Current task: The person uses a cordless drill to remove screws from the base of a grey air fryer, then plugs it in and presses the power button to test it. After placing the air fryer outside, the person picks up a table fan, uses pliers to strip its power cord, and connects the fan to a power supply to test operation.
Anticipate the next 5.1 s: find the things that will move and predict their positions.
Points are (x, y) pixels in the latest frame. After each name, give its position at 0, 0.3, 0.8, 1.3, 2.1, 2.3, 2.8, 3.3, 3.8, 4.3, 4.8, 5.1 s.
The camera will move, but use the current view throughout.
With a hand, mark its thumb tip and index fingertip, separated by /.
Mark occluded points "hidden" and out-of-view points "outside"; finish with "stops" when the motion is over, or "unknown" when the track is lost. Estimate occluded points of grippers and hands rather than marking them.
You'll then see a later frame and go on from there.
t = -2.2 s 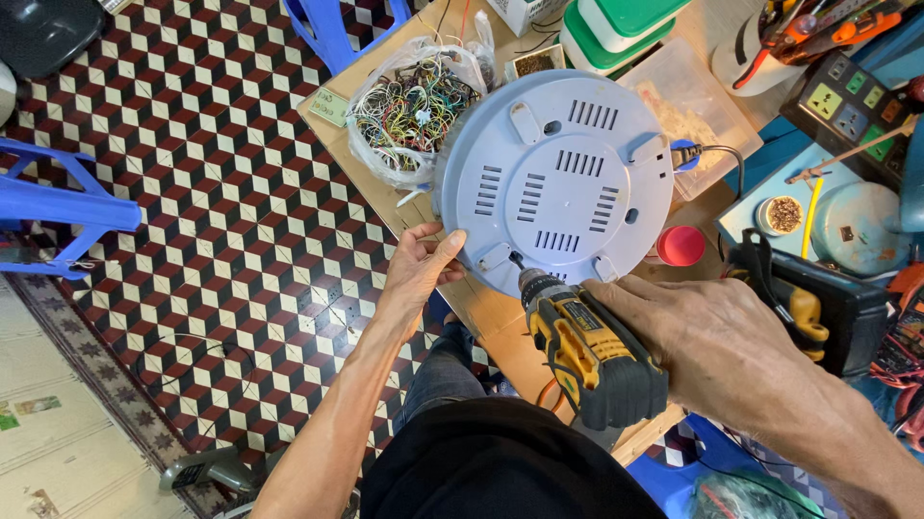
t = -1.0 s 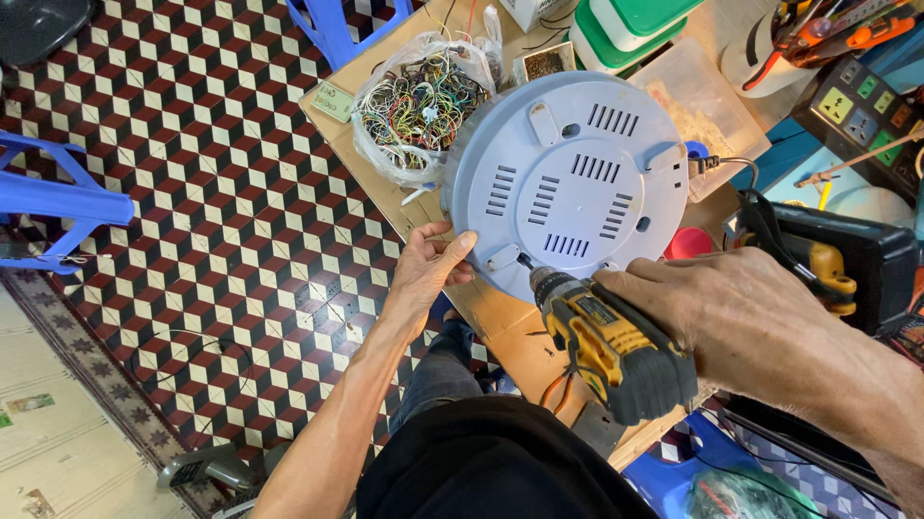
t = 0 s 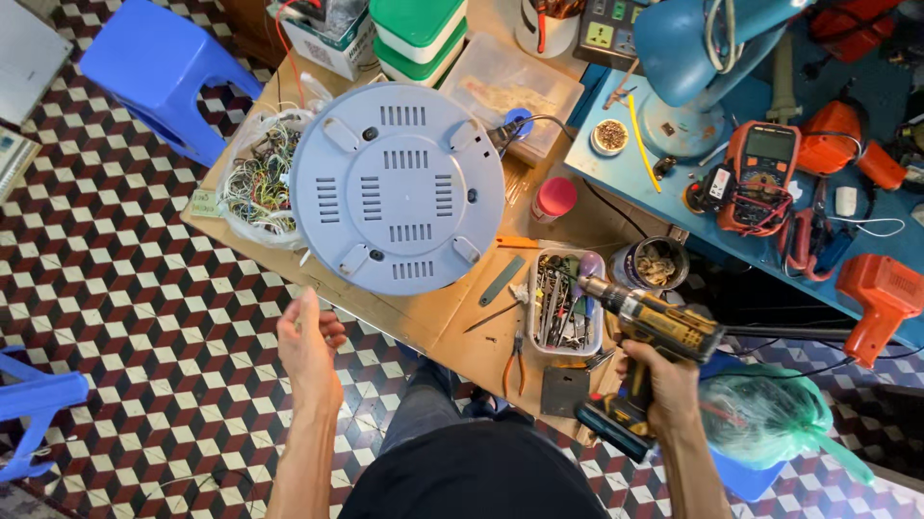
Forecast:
yellow and black cordless drill: (657, 332) (594, 314) (556, 326) stops
grey-blue round cooker with copper trim: (397, 189) (397, 189) (397, 189) (397, 189) (397, 189) (397, 189) (397, 189) (397, 189) (351, 210) (380, 245) (374, 236) (375, 212)
black power cord with white plug: (614, 209) (614, 209) (614, 209) (527, 175) (616, 234) (624, 243) (533, 236) (553, 224) (532, 238) (420, 383) (428, 389) (425, 395)
left hand: (304, 297)/(311, 301) (341, 379)/(348, 380) (249, 381)/(275, 382) (163, 272)/(189, 278) (187, 265)/(226, 279) (186, 282)/(222, 289) (215, 243)/(250, 253) (213, 161)/(246, 172) (275, 106)/(303, 139) (276, 128)/(310, 157) (222, 118)/(269, 131) (221, 109)/(251, 116)
right hand: (627, 345)/(634, 328) (573, 315)/(570, 303) (573, 285)/(573, 278) (504, 171)/(508, 148) (620, 242)/(625, 244) (645, 267)/(647, 257) (566, 250)/(561, 245) (532, 297)/(543, 290) (489, 304)/(506, 303) (479, 296)/(469, 305) (492, 300)/(487, 288) (490, 257)/(477, 246)

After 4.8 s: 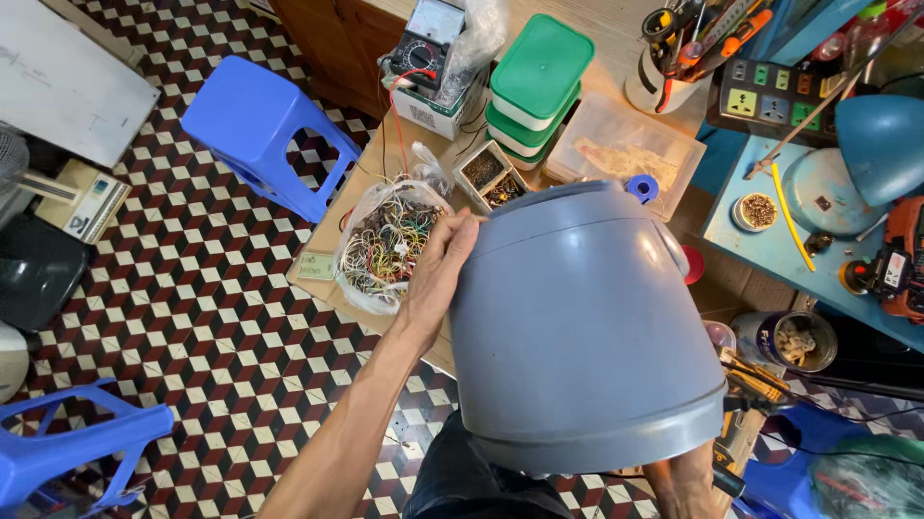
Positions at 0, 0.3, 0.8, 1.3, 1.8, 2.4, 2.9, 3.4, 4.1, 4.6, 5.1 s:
grey-blue round cooker with copper trim: (585, 326) (587, 299) (520, 312) (500, 317) (499, 295) stops
black power cord with white plug: (624, 476) (604, 475) (620, 436) (626, 350) (636, 368) (621, 432) (619, 507) outside outside outside outside
left hand: (466, 227)/(485, 226) (497, 231)/(496, 224) (394, 269)/(404, 246) (402, 270)/(406, 245) (431, 285)/(420, 261) (703, 455)/(656, 425) outside/(627, 517) outside outside/(642, 513) outside outside
right hand: (693, 382)/(672, 362) (671, 328)/(644, 311) (638, 315)/(611, 301) (604, 307)/(590, 298) (637, 348)/(643, 329) (617, 466)/(635, 441) (660, 515)/(620, 493) outside outside outside outside

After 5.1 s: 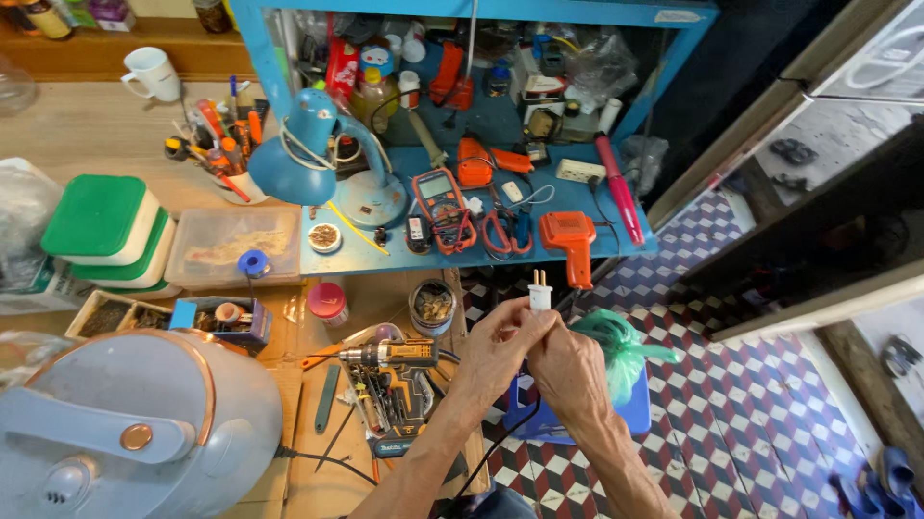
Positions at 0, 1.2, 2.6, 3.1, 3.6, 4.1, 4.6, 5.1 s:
grey-blue round cooker with copper trim: (137, 428) (137, 428) (137, 428) (137, 428) (137, 428) (137, 428) (137, 428) (181, 396)
black power cord with white plug: (505, 432) (480, 287) (474, 272) (454, 336) stops
left hand: (543, 318)/(541, 309) (543, 217)/(546, 227) (569, 188)/(563, 197) unknown
right hand: (532, 326)/(542, 334) (574, 181)/(570, 167) (579, 185)/(574, 171) unknown

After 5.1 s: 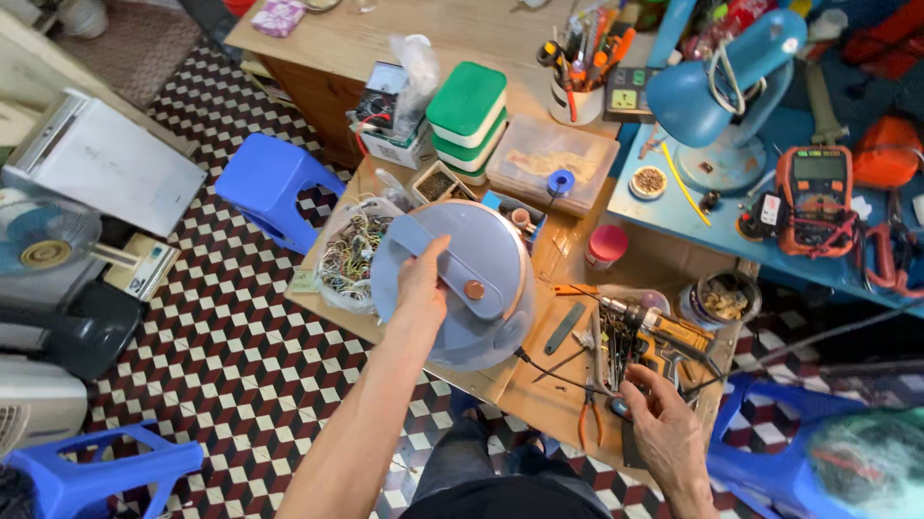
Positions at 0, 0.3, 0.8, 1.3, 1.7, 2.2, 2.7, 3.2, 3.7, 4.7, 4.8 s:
grey-blue round cooker with copper trim: (453, 285) (448, 303) (467, 309) (464, 316) (470, 311) (466, 307) (452, 301) (470, 290) (462, 286) (444, 299) (442, 300)
left hand: (444, 234)/(438, 236) (433, 260)/(421, 261) (434, 269)/(419, 271) (417, 294)/(409, 286) (412, 288)/(410, 284) (386, 252)/(387, 276) (375, 247)/(370, 283) (398, 228)/(382, 244) (388, 233)/(368, 251) (357, 259)/(349, 288) (356, 260)/(350, 294)
right hand: (626, 387)/(630, 372) (620, 407)/(625, 393) (581, 418)/(587, 406) (585, 375)/(586, 366) (590, 330)/(580, 324) (554, 307)/(557, 306) (534, 301)/(549, 299) (552, 287)/(561, 286) (543, 289)/(552, 289) (526, 303)/(538, 298) (525, 303)/(536, 299)

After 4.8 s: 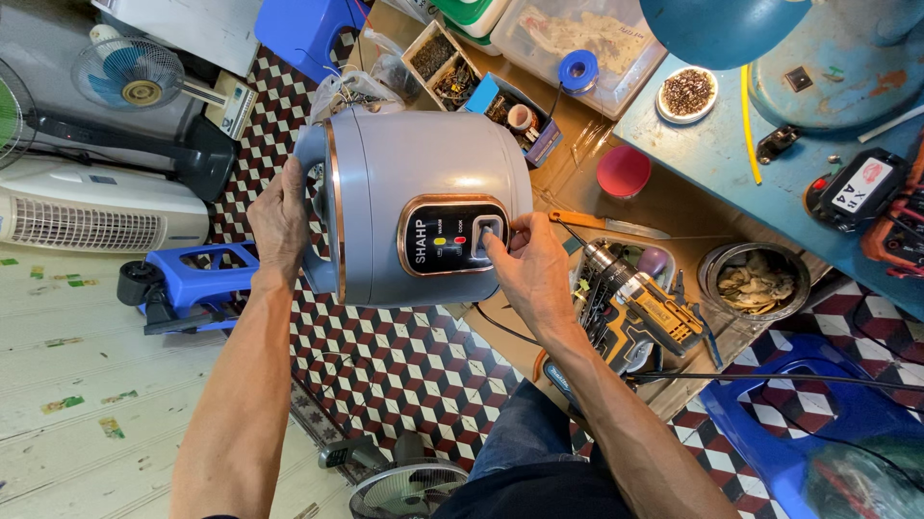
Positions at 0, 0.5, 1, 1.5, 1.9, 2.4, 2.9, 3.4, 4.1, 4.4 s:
left hand: (294, 163)/(311, 194) (294, 160)/(310, 173) (290, 159)/(302, 203) (289, 160)/(302, 203) (289, 162)/(302, 204) (289, 159)/(303, 202) (290, 157)/(304, 197) (292, 152)/(306, 170) stops

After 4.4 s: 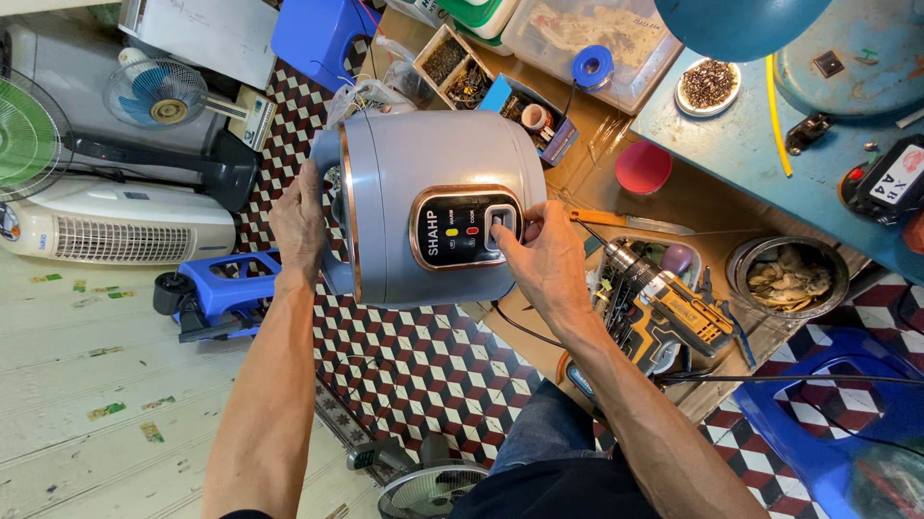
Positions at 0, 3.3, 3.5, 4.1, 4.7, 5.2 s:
grey-blue round cooker with copper trim: (432, 209) (476, 240) stops
black power cord with white plug: (754, 378) outside outside outside outside outside
right hand: (496, 232)/(527, 223) outside outside outside outside outside

